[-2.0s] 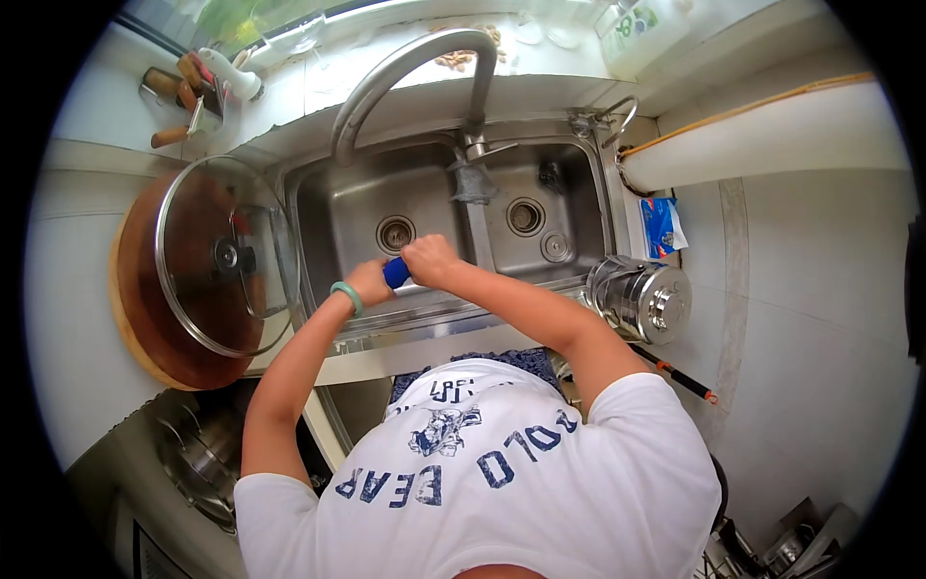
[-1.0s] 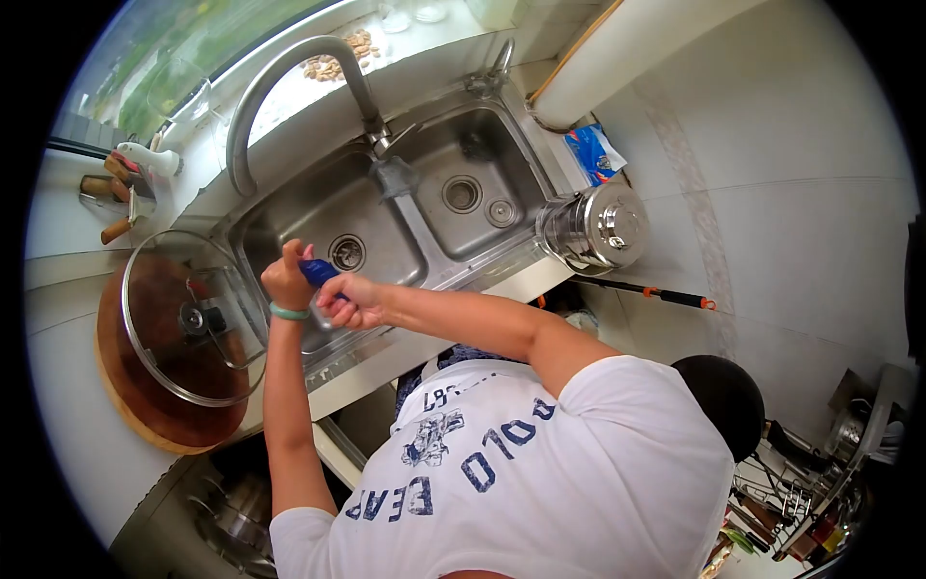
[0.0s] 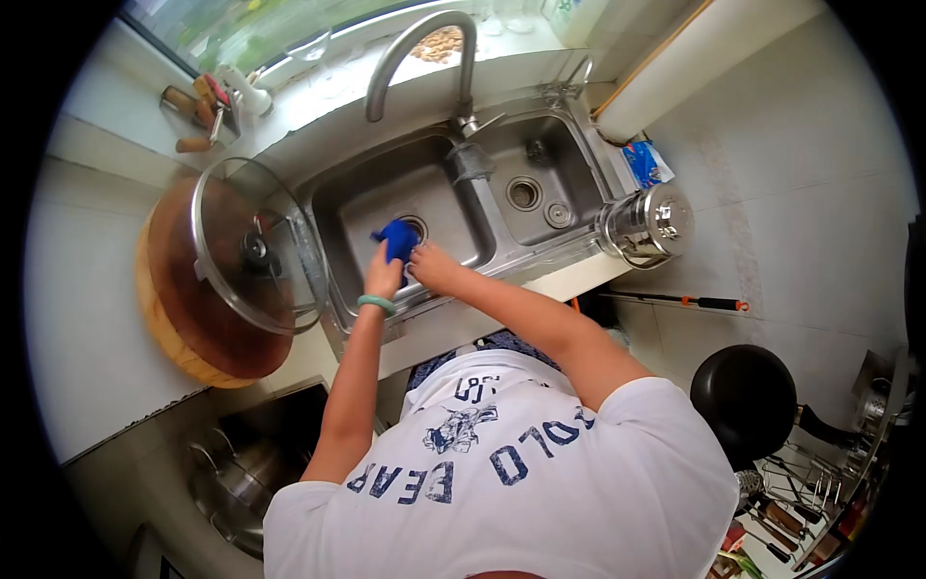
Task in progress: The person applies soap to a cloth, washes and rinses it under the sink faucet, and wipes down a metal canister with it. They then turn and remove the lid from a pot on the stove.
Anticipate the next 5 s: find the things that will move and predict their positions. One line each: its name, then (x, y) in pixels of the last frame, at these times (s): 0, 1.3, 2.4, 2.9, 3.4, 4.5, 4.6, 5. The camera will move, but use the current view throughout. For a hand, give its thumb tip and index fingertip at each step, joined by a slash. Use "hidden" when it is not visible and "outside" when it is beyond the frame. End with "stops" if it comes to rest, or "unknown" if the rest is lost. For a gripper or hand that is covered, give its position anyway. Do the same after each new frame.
blue cloth: (398, 239) (406, 283) (566, 304) (648, 284) (622, 302) (600, 244) (609, 278) (573, 253)
steel canister with wire handle: (638, 227) (638, 227) (638, 227) (652, 226) (594, 263) (561, 285) stops
round steel canister lid: (668, 220) (668, 220) (668, 220) (669, 218) (609, 252) (570, 276) stops
left hand: (395, 261)/(390, 239) (379, 225)/(420, 201) (620, 217)/(612, 208) (665, 228)/(649, 185) (611, 271)/(599, 217) (592, 289)/(543, 234) (590, 289)/(550, 236) (582, 295)/(556, 243)
right hand: (421, 276)/(412, 269) (406, 287)/(409, 253) (556, 294)/(550, 274) (670, 271)/(668, 265) (641, 277)/(638, 264) (595, 257)/(591, 241) (608, 284)/(607, 267) (579, 266)/(571, 254)

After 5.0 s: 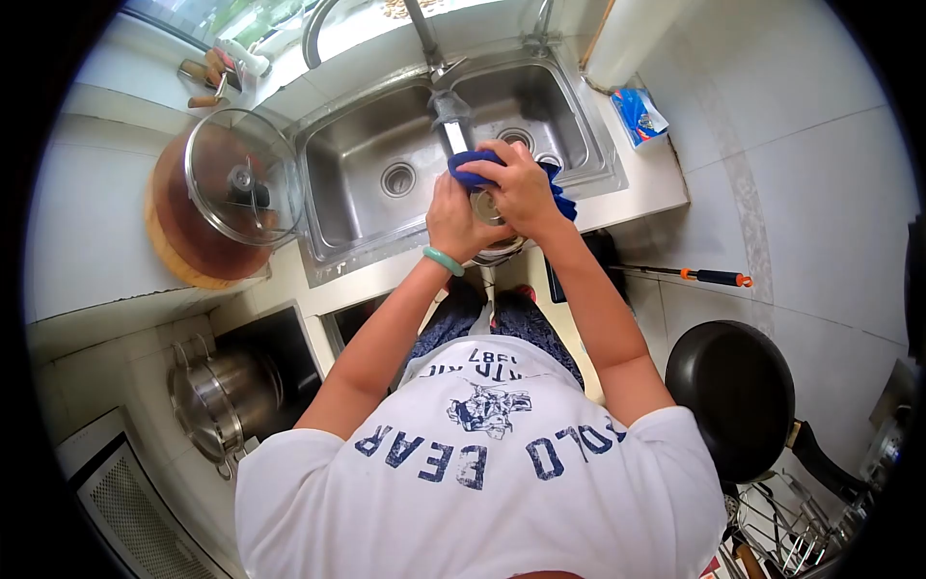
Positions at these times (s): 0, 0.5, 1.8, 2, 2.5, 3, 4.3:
blue cloth: (480, 168) (498, 155) (569, 219) (551, 209) (680, 180) (577, 215) (444, 203)
steel canister with wire handle: (489, 216) (490, 211) (517, 221) (516, 215) (506, 207) (485, 215) (479, 221)
left hand: (509, 223)/(470, 162) (513, 225)/(468, 160) (513, 229)/(533, 193) (512, 229)/(530, 189) (460, 226)/(448, 192) (443, 228)/(442, 211) (433, 227)/(431, 218)
right hand: (491, 184)/(476, 168) (508, 172)/(497, 157) (557, 233)/(576, 215) (556, 229)/(551, 209) (670, 193)/(680, 176) (577, 236)/(580, 215) (463, 218)/(441, 202)

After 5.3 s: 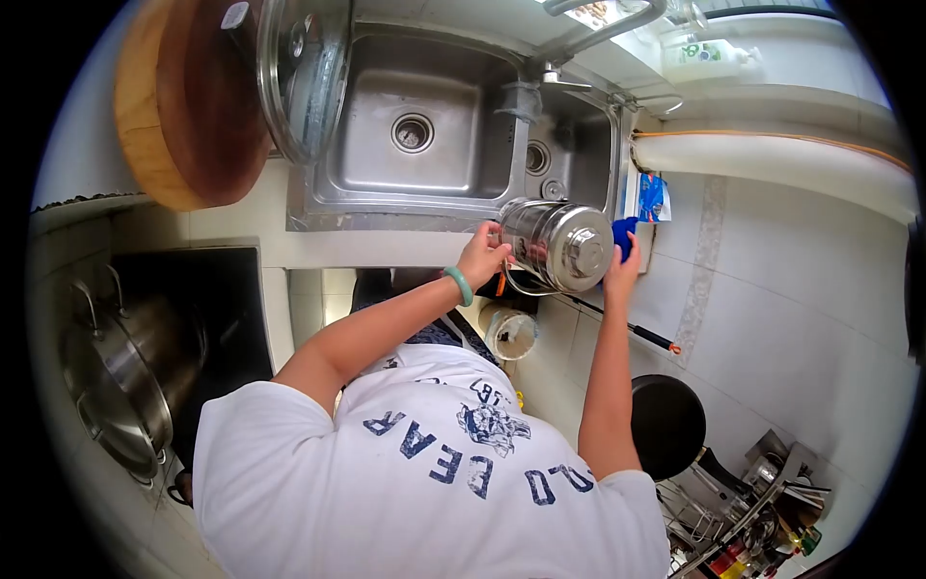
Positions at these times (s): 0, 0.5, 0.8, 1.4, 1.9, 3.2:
round steel canister lid: (582, 250) (581, 247) (579, 248) (583, 253) (631, 208) (73, 405)
left hand: (510, 245)/(507, 236) (518, 212)/(518, 213) (520, 207)/(522, 213) (521, 210)/(514, 222) (518, 223)/(512, 217) (234, 423)/(227, 410)
right hand: (618, 249)/(630, 235) (573, 243)/(606, 237) (572, 259)/(600, 235) (581, 278)/(606, 242) (659, 224)/(646, 206) (66, 415)/(58, 370)

